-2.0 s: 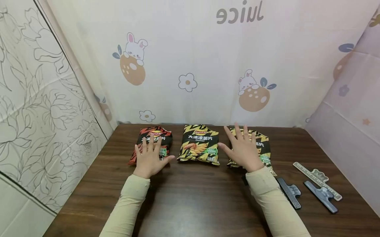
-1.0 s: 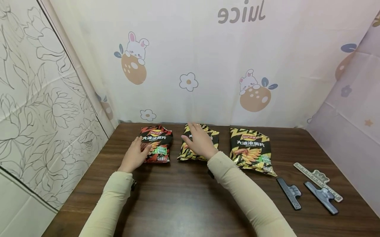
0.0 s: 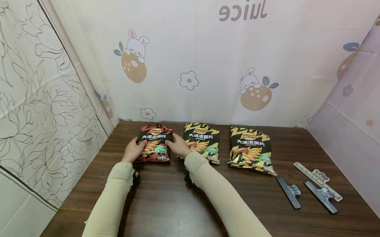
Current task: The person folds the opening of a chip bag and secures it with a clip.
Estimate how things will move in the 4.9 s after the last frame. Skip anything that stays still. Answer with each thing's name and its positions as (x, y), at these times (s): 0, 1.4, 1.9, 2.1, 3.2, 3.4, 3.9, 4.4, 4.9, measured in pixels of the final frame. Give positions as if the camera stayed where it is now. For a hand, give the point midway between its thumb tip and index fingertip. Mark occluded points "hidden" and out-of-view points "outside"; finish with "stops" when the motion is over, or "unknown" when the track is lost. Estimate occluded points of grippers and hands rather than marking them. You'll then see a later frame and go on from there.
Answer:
red and black chip bag: (154, 143) (156, 143) (158, 144) (158, 145) (173, 149) (176, 149) (184, 152) (193, 153) (201, 154)
right hand: (174, 137) (177, 140) (178, 141) (178, 142) (196, 146) (199, 146) (209, 148) (218, 150) (227, 151)

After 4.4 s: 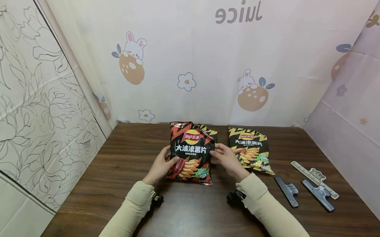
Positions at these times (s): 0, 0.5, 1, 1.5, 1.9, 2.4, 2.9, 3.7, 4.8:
red and black chip bag: (191, 153) (199, 155) (203, 156) (204, 159) (203, 160) (203, 161) stops
left hand: (181, 151) (189, 153) (193, 155) (194, 158) (193, 160) (191, 162) (190, 163) (183, 148) (210, 127)
right hand: (216, 150) (225, 151) (230, 152) (232, 154) (233, 148) (230, 145) stops

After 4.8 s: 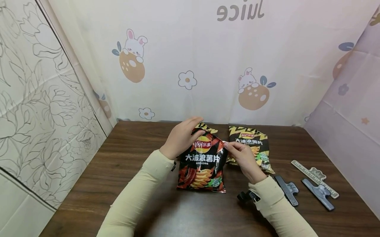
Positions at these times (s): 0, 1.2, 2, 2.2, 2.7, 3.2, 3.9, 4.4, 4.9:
left hand: (210, 126) (214, 132) (214, 133) (212, 134) (212, 132) (211, 132) (211, 132) (212, 132) (213, 134)

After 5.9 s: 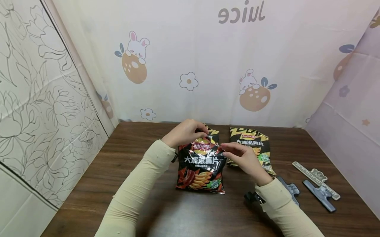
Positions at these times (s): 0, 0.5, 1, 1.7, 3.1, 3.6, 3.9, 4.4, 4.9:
right hand: (228, 150) (227, 150) (226, 153) (226, 153) (255, 153) (277, 159) (284, 164) (288, 172) (290, 178)

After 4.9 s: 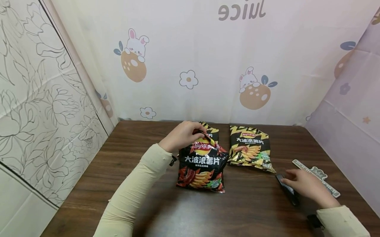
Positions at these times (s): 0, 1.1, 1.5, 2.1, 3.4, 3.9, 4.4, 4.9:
black bag clip: (287, 190) (288, 189) (287, 189) (287, 188) (289, 181) (283, 170) (274, 156) (257, 145)
right hand: (290, 177) (298, 192) (297, 190) (297, 190) (300, 172) (294, 163) (284, 150) (268, 141)

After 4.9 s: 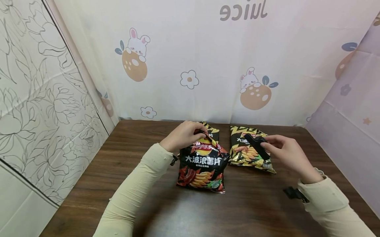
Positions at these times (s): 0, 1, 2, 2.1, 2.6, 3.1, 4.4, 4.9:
black bag clip: (257, 145) (226, 140) (221, 142) (221, 142) (220, 143) stops
left hand: (213, 136) (213, 136) (212, 135) (212, 135) (212, 135) (212, 135) (208, 128) (194, 127)
right hand: (269, 142) (236, 136) (232, 140) (232, 140) (231, 141) (229, 142) (227, 139) (227, 139)

